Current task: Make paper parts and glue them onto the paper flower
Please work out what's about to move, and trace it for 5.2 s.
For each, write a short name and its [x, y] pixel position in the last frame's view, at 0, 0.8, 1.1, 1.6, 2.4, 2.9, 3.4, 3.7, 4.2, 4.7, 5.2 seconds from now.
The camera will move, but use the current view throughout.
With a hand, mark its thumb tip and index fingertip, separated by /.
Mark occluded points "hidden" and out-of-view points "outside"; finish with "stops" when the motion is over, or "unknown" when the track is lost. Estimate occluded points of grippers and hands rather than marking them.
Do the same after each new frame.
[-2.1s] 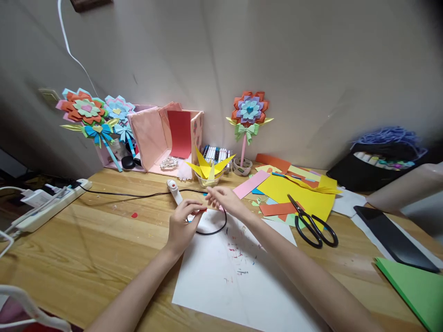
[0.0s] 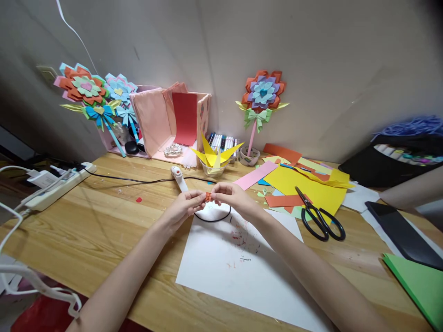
small orange paper piece: [208, 196] [162, 173] [178, 176] [179, 176] [180, 177] [180, 176] [180, 176] [180, 176] [177, 178] [160, 176] [207, 194]
white hot glue gun: [180, 179] [198, 176] [207, 182] [209, 182] [210, 183] [210, 183] [210, 183] [211, 183] [208, 185] [183, 176] [184, 178]
left hand: [208, 196]/[209, 199] [162, 173]/[161, 175] [177, 176]/[177, 176] [178, 176]/[179, 176] [179, 178]/[180, 178] [179, 180]/[180, 178] [179, 179]/[180, 177] [178, 176]/[180, 176] [177, 176]/[177, 181] [157, 177]/[158, 179] [206, 194]/[206, 195]
right hand: [211, 196]/[213, 198] [195, 182]/[190, 186] [207, 190]/[202, 202] [208, 189]/[202, 198] [209, 193]/[205, 204] [207, 194]/[207, 204] [208, 193]/[207, 204] [206, 193]/[206, 203] [203, 193]/[199, 197] [178, 182]/[181, 182] [215, 195]/[211, 195]

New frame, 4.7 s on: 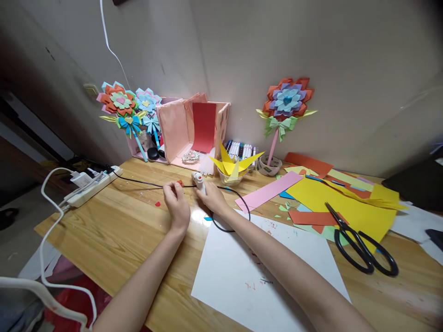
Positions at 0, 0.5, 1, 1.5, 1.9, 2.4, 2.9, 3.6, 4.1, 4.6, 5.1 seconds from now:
small orange paper piece: [180, 183] [225, 203] [229, 207] [230, 207] [228, 207] [229, 207] [229, 206] [227, 207] [229, 211] [223, 204] [224, 204]
left hand: [177, 183]/[178, 185] [224, 203]/[224, 205] [229, 207]/[228, 210] [228, 205]/[226, 208] [228, 205]/[227, 208] [226, 204]/[225, 208] [230, 205]/[227, 210] [227, 201]/[229, 211] [229, 206]/[221, 217] [222, 200]/[216, 213] [222, 201]/[217, 213]
right hand: [196, 189]/[198, 189] [234, 205]/[229, 205] [231, 206]/[231, 210] [235, 203]/[232, 210] [231, 207]/[232, 212] [230, 209]/[228, 208] [231, 209]/[232, 211] [237, 210]/[236, 211] [232, 215]/[233, 216] [237, 208]/[233, 209] [232, 211]/[234, 212]

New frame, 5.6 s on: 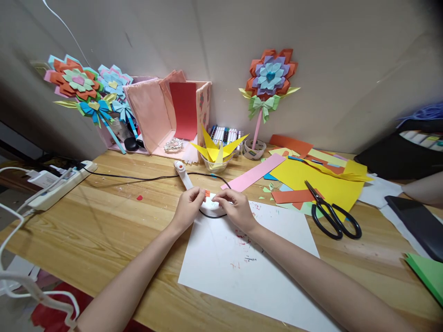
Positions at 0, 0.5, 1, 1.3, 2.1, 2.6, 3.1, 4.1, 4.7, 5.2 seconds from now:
small orange paper piece: [208, 194] [207, 193] [207, 193] [207, 193] [207, 194] [212, 196] [216, 193] [304, 215] [296, 200] [301, 196]
black scissors: [327, 209] [327, 209] [327, 209] [327, 209] [327, 209] [327, 209] [327, 209] [333, 205] [342, 218] [321, 244]
left hand: [206, 190]/[201, 202] [205, 190]/[201, 202] [206, 190]/[201, 201] [206, 189]/[201, 201] [206, 190]/[201, 202] [211, 193]/[207, 205] [218, 196]/[216, 201] [310, 216]/[302, 217] [304, 200]/[295, 201] [306, 199]/[299, 200]
right hand: [216, 198]/[214, 202] [215, 198]/[214, 199] [215, 199]/[215, 202] [215, 198]/[213, 198] [215, 197]/[218, 198] [218, 193]/[211, 196] [220, 193]/[217, 196] [339, 213]/[336, 206] [344, 211]/[323, 216] [346, 249]/[293, 241]

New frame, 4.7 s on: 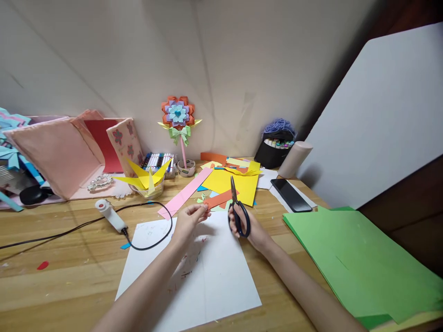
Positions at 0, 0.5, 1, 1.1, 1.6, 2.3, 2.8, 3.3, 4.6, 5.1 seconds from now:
black scissors: [237, 209] [220, 237] [219, 237] [220, 237] [220, 238] [220, 236] [222, 237] [222, 238] [221, 241] [226, 231]
left hand: [210, 205]/[209, 207] [208, 204]/[209, 206] [210, 206]/[211, 209] [210, 206]/[211, 210] [211, 207]/[211, 212] [210, 206]/[210, 212] [206, 206]/[204, 209] [205, 206]/[203, 207] [205, 211]/[202, 215] [209, 211]/[205, 215]
right hand: [235, 204]/[231, 212] [229, 233]/[209, 242] [227, 231]/[213, 243] [228, 231]/[213, 244] [228, 232]/[216, 247] [221, 237]/[215, 245] [233, 232]/[216, 249] [228, 236]/[217, 250] [215, 246]/[221, 251] [239, 225]/[220, 242]

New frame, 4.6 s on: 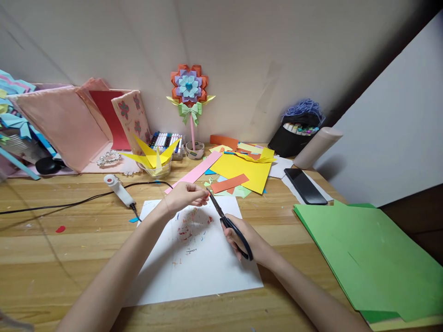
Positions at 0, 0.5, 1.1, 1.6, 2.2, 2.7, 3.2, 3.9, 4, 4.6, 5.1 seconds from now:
small orange paper piece: [208, 192] [213, 194] [208, 194] [206, 194] [204, 196] [203, 195] [206, 191] [209, 193] [208, 193] [207, 193] [217, 197]
black scissors: [228, 225] [234, 216] [232, 226] [232, 227] [231, 228] [230, 228] [229, 226] [229, 225] [229, 225] [227, 224] [246, 205]
left hand: [213, 194]/[210, 198] [218, 194]/[213, 198] [213, 196]/[209, 199] [212, 196]/[207, 201] [208, 199]/[204, 203] [208, 197]/[203, 202] [210, 193]/[206, 198] [212, 193]/[209, 199] [212, 193]/[209, 200] [211, 193]/[208, 198] [222, 197]/[217, 202]
right hand: [221, 229]/[227, 234] [249, 212]/[225, 226] [246, 223]/[226, 236] [241, 224]/[227, 237] [241, 227]/[229, 238] [234, 229]/[228, 238] [237, 227]/[225, 236] [238, 226]/[225, 236] [235, 227]/[225, 236] [228, 226]/[223, 232] [239, 197]/[235, 209]

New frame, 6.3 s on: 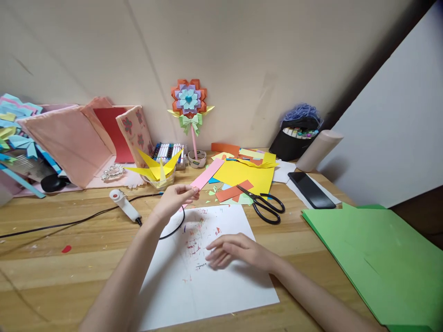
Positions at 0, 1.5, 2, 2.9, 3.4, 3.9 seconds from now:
small orange paper piece: [197, 190] [208, 202] [205, 207] [178, 152] [186, 139] [184, 139]
paper flower with pink stem and green bow: [190, 109] [190, 109] [190, 109] [188, 98] [184, 102] [177, 112]
left hand: [203, 190]/[199, 195] [211, 204]/[207, 207] [206, 209]/[205, 213] [177, 151]/[177, 158] [185, 140]/[185, 145] [181, 140]/[183, 145]
right hand: [224, 239]/[208, 241] [210, 201]/[211, 202] [205, 204]/[206, 208] [191, 135]/[192, 140] [187, 169]/[188, 178] [185, 176]/[185, 183]

